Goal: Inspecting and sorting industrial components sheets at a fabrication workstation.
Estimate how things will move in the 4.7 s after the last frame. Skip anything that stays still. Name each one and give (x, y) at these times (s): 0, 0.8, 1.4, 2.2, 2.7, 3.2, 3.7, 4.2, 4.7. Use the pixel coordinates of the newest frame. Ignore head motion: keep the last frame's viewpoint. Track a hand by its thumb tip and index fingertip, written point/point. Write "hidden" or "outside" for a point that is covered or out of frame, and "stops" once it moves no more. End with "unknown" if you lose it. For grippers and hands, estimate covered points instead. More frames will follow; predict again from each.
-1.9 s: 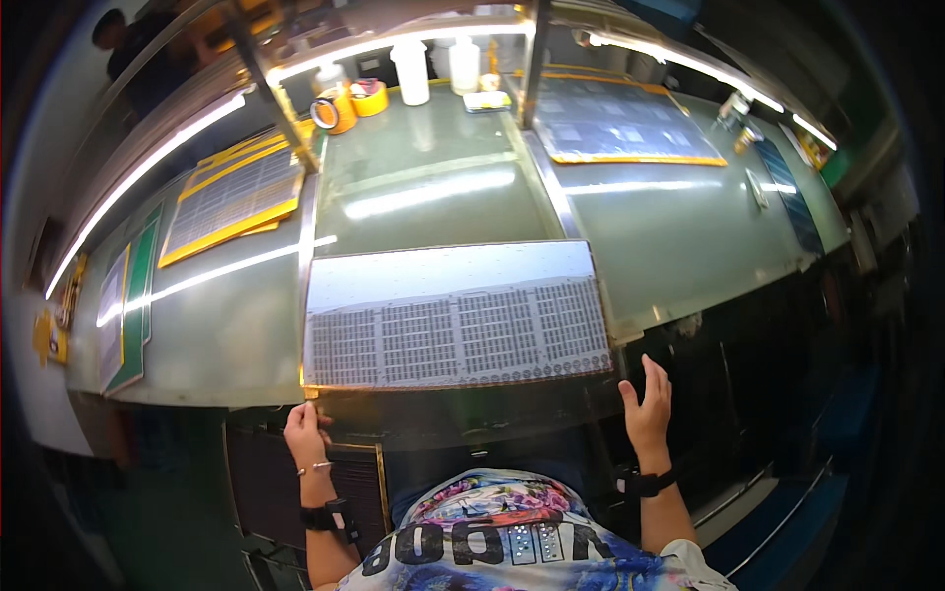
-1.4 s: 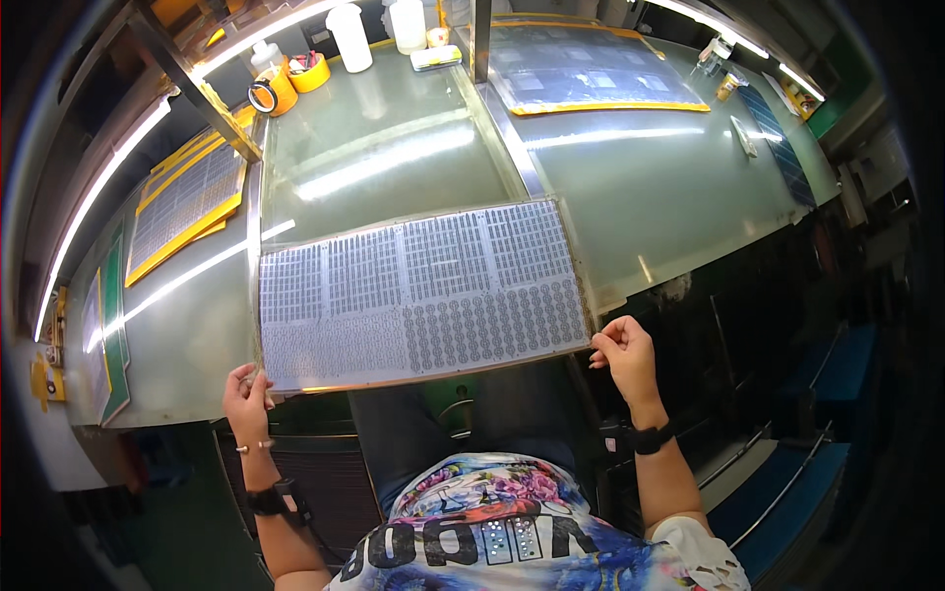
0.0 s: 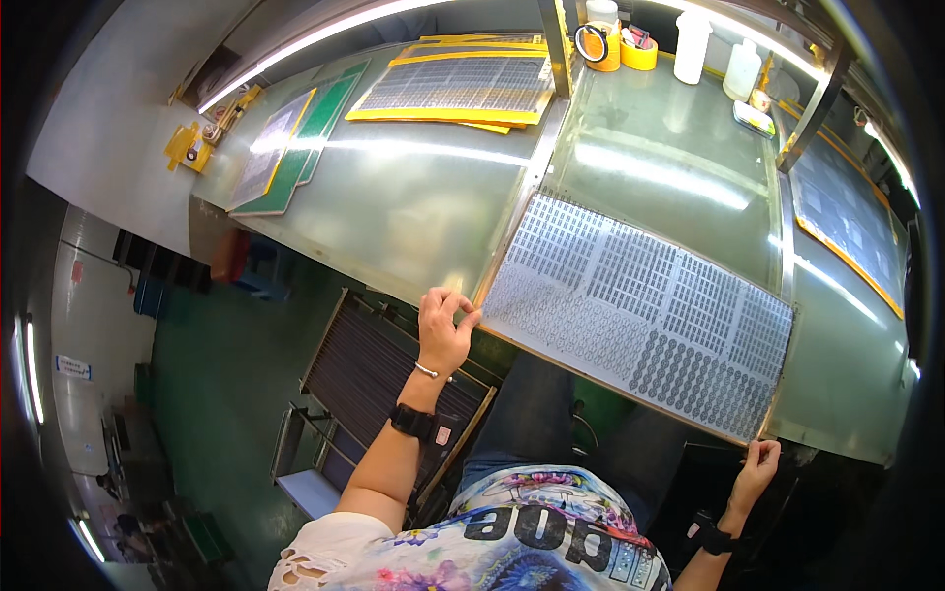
clear film with rows of small black marks: (635, 318) (643, 320) (649, 331) (677, 280) outside hidden hidden hidden hidden
pale gray rectangular plate: (635, 318) (635, 318) (635, 318) (676, 278) outside hidden hidden hidden hidden
blue square plate: hidden hidden hidden hidden hidden hidden hidden (887, 343) (821, 359)
clear film with black circles: hidden hidden hidden hidden hidden hidden hidden (887, 343) (821, 359)
left hand: (477, 315)/(469, 312) (507, 287)/(513, 259) (549, 223)/(523, 190) (495, 336)/(535, 314) (539, 284)/(551, 258) (567, 314)/(557, 269) (549, 332)/(542, 286) (556, 299)/(546, 257) (669, 408)/(704, 347)
right hand: (757, 442)/(756, 452) (775, 339)/(783, 309) (760, 421)/(773, 388) (772, 445)/(773, 413) outside (871, 143)/(865, 150) unknown

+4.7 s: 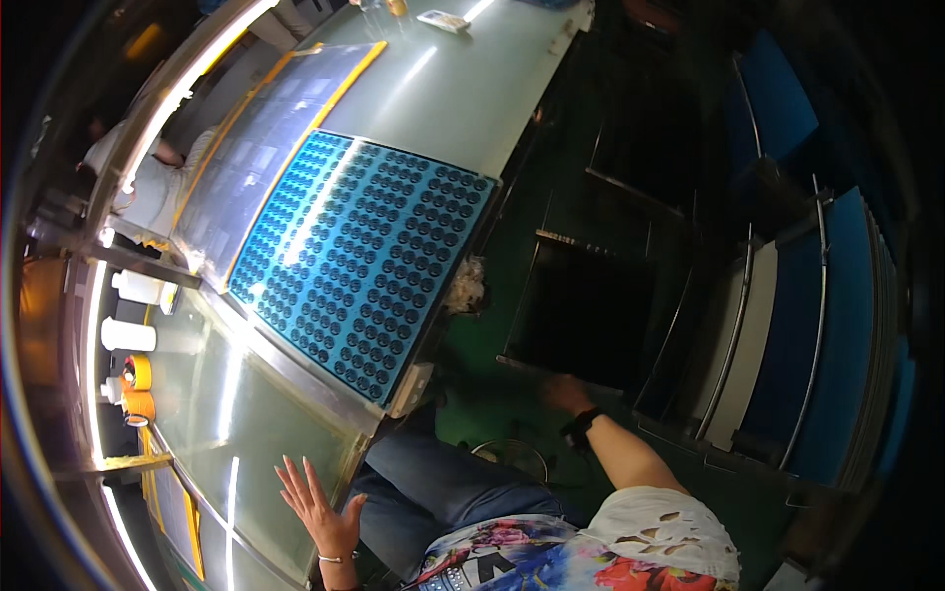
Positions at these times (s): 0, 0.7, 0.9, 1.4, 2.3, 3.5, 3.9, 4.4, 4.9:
blue square plate: (359, 263) (359, 263) (359, 263) (359, 263) (359, 263) (401, 228) (344, 299) (307, 330) (307, 330)
clear film with black circles: (359, 263) (359, 263) (359, 263) (359, 263) (359, 263) (409, 222) (360, 284) (319, 263) (147, 283)
blue square plate: hidden hidden hidden (666, 205) (313, 441) (281, 494) stops
left hand: (366, 494)/(307, 461) (389, 434)/(334, 392) (389, 431)/(338, 388) (356, 476)/(310, 440) (276, 537)/(285, 535) (257, 450)/(205, 413) (364, 379)/(318, 349) (316, 396)/(304, 392) (379, 354)/(340, 323)
right hand: (549, 389)/(551, 384) (579, 324)/(580, 326) (614, 322)/(616, 326) (725, 382)/(719, 365) (400, 404)/(375, 362) (545, 97)/(537, 108) (435, 438)/(428, 399) (366, 305)/(377, 310) unknown

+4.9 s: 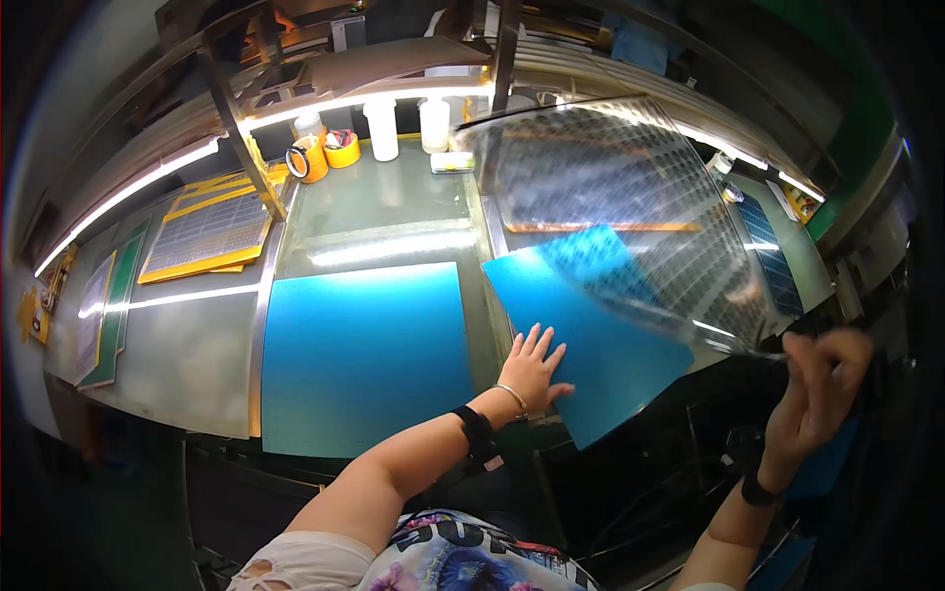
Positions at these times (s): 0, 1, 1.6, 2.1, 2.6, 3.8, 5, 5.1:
clear film with black circles: (628, 222) (368, 359) (380, 367) (386, 367) (385, 366) (387, 367) hidden hidden
blue square plate: (366, 358) (366, 358) (366, 358) (366, 358) (366, 358) (366, 358) (353, 317) (362, 326)
left hand: (567, 379)/(564, 339) (275, 342)/(281, 336) (283, 307)/(279, 307) (293, 305)/(294, 286) (295, 305)/(295, 285) (303, 304)/(274, 288) (208, 342)/(217, 294) (286, 364)/(272, 304)
right hand: (799, 351)/(798, 339) (494, 446)/(500, 450) (506, 444)/(513, 439) (513, 446)/(519, 438) (509, 445)/(516, 427) (497, 480)/(504, 433) (506, 216)/(496, 231) (497, 219)/(490, 234)

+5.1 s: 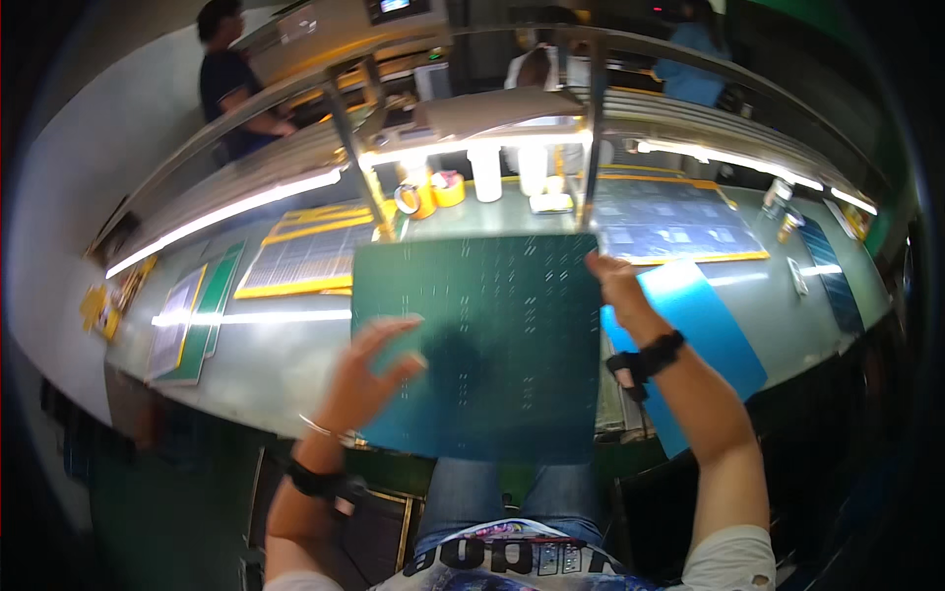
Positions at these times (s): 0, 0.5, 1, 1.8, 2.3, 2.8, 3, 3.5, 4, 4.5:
blue square plate: (694, 347) (694, 347) (677, 340) (685, 349) (669, 365) (674, 354) stops
blue square plate: (475, 347) (493, 371) stops
clear film with black circles: hidden hidden hidden (679, 349) (726, 316) (604, 362) (577, 376) (480, 379) (485, 380) (495, 388)
left hand: (421, 370)/(409, 319) (480, 414)/(452, 372) (587, 339)/(582, 344) (628, 350)/(661, 362) (622, 377)/(620, 392) (516, 332)/(547, 336) (502, 341)/(508, 348) (397, 324)/(400, 325) (408, 320)/(407, 322) (417, 323)/(410, 306)
right hand: (591, 253)/(584, 267) (725, 406)/(720, 425) (708, 404)/(704, 416) (646, 456)/(656, 430) (765, 346)/(762, 352) (721, 435)/(720, 432) (682, 446)/(682, 441) (589, 458)/(598, 461) (593, 461)/(603, 463) (609, 464)/(618, 462)

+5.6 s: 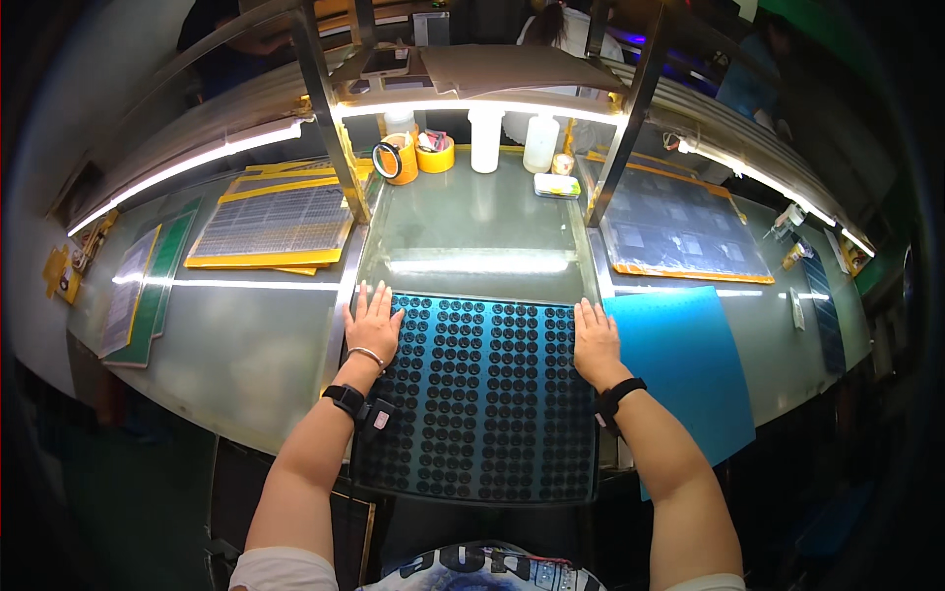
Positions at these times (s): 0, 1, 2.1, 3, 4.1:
blue square plate: (687, 377) (687, 377) (687, 377) (646, 372) (699, 545)
blue square plate: (480, 396) (484, 406) (836, 125) hidden hidden
clear film with black circles: (480, 396) (482, 395) (800, 114) hidden hidden
left hand: (400, 316)/(387, 292) (395, 415)/(372, 378) (572, 295)/(570, 256) (496, 464)/(495, 409) unknown
right hand: (582, 335)/(578, 306) (600, 473)/(590, 477) (828, 308)/(823, 275) (737, 418)/(732, 432) (661, 572)/(658, 575)

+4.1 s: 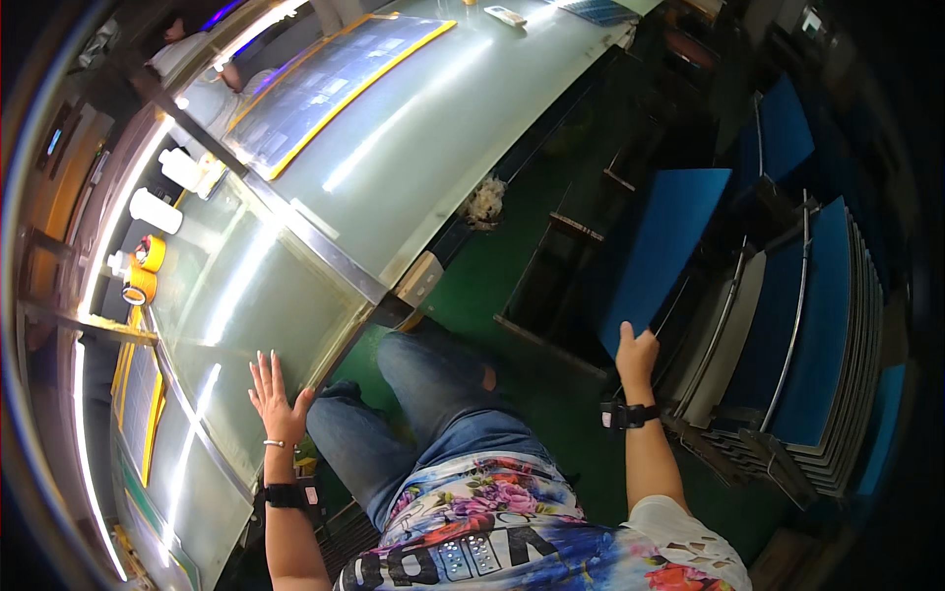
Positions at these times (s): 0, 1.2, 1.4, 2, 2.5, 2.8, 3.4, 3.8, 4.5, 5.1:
blue square plate: (661, 259) (605, 283) (602, 279) (597, 268) hidden hidden hidden hidden hidden hidden
round metal rolling stool: hidden hidden hidden hidden hidden hidden (455, 485) (444, 481) (346, 417) (346, 417)
right hand: (626, 324)/(632, 327) (575, 324)/(588, 324) (578, 324)/(589, 321) (574, 308)/(587, 308) (556, 352)/(559, 351) (495, 253)/(492, 263) (468, 433)/(455, 420) (436, 433)/(438, 437) (440, 372)/(446, 371) (325, 486)/(324, 479)

